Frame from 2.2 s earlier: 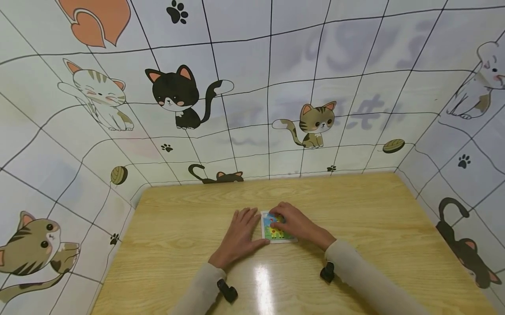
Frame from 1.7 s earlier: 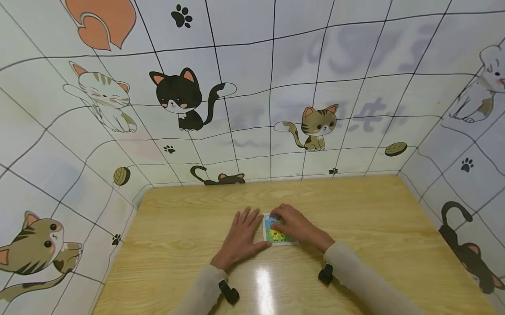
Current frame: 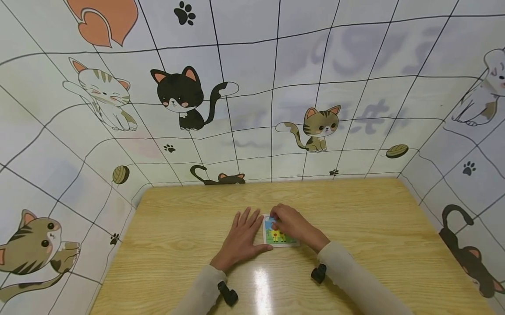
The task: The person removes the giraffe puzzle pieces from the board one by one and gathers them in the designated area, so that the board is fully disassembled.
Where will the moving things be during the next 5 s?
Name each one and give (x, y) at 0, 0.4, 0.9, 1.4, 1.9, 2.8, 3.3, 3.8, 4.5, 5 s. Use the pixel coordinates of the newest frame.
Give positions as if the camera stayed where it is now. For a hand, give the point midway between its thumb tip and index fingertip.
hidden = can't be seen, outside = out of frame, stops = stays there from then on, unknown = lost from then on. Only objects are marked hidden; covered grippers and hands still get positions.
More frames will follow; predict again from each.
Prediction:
blue sky puzzle piece with white cloud: (269, 221) (270, 221) (270, 221) (271, 221) (273, 222) (286, 214) (299, 213) (308, 215) (309, 218) (308, 219)
right hand: (274, 222) (274, 222) (275, 221) (275, 218) (275, 219) (290, 211) (306, 210) (316, 212) (314, 214) (313, 216)

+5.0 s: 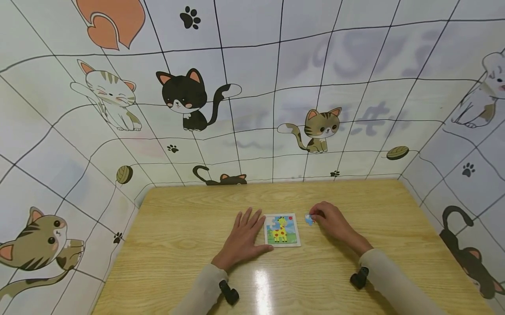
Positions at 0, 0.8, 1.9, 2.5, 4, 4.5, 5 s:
right hand: (314, 216) (305, 216) (287, 221) (286, 223) (285, 223) (284, 223) (279, 223)

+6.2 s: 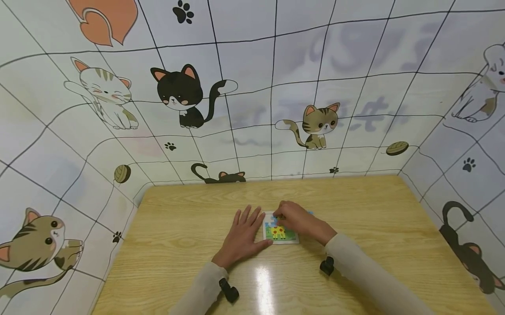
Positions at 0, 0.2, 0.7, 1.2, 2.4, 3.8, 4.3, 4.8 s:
giraffe head puzzle piece: (279, 218) (280, 217) (280, 216) (279, 216) (285, 210) (320, 215) stops
right hand: (277, 220) (278, 220) (278, 221) (278, 218) (290, 209) (324, 212) stops

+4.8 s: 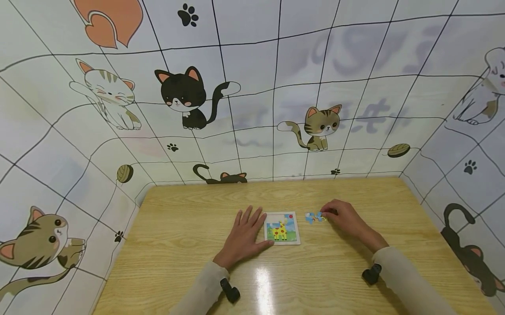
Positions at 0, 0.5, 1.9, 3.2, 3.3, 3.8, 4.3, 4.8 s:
right hand: (325, 214) (325, 214) (303, 216) (292, 223) (292, 223) (293, 222) (294, 216) (296, 216)

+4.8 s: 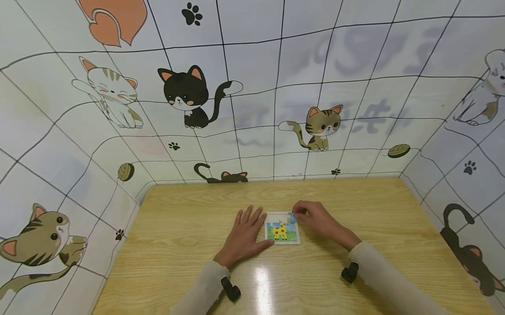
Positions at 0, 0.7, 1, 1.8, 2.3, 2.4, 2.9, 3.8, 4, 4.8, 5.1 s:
blue puzzle piece with red sun: (292, 215) (318, 209) (327, 209) (335, 216) stops
right hand: (297, 215) (321, 208) (330, 208) (339, 212) (338, 213) (338, 213) (338, 213) (335, 209) (329, 209) (307, 215) (300, 218)

